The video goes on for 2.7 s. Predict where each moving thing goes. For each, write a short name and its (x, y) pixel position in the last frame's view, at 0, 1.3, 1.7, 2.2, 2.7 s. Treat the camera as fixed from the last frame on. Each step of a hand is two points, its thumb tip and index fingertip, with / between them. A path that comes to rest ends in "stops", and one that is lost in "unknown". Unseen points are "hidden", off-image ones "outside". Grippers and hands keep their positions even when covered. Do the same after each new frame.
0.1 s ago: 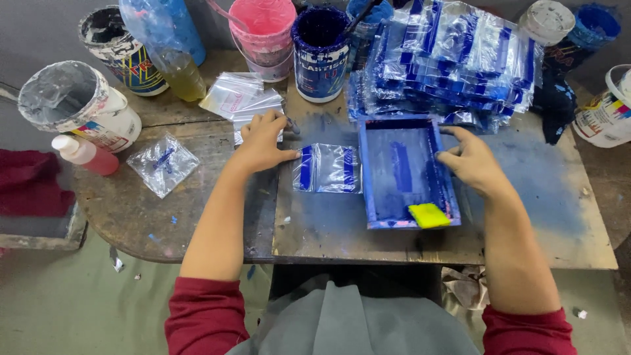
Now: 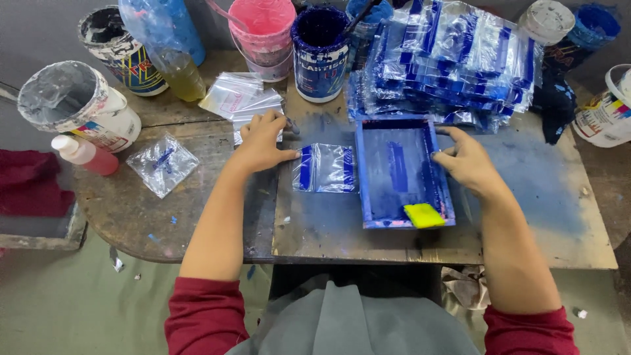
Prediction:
blue screen printing frame with yellow squeegee: (402, 172) (393, 169) (395, 167) (392, 167) (389, 168)
left hand: (297, 155)/(288, 137) (296, 156)/(288, 135) (295, 156)/(288, 135) (295, 154)/(287, 138) (314, 150)/(305, 138)
right hand: (434, 158)/(433, 129) (424, 159)/(425, 133) (425, 156)/(427, 130) (422, 156)/(428, 131) (449, 147)/(443, 132)

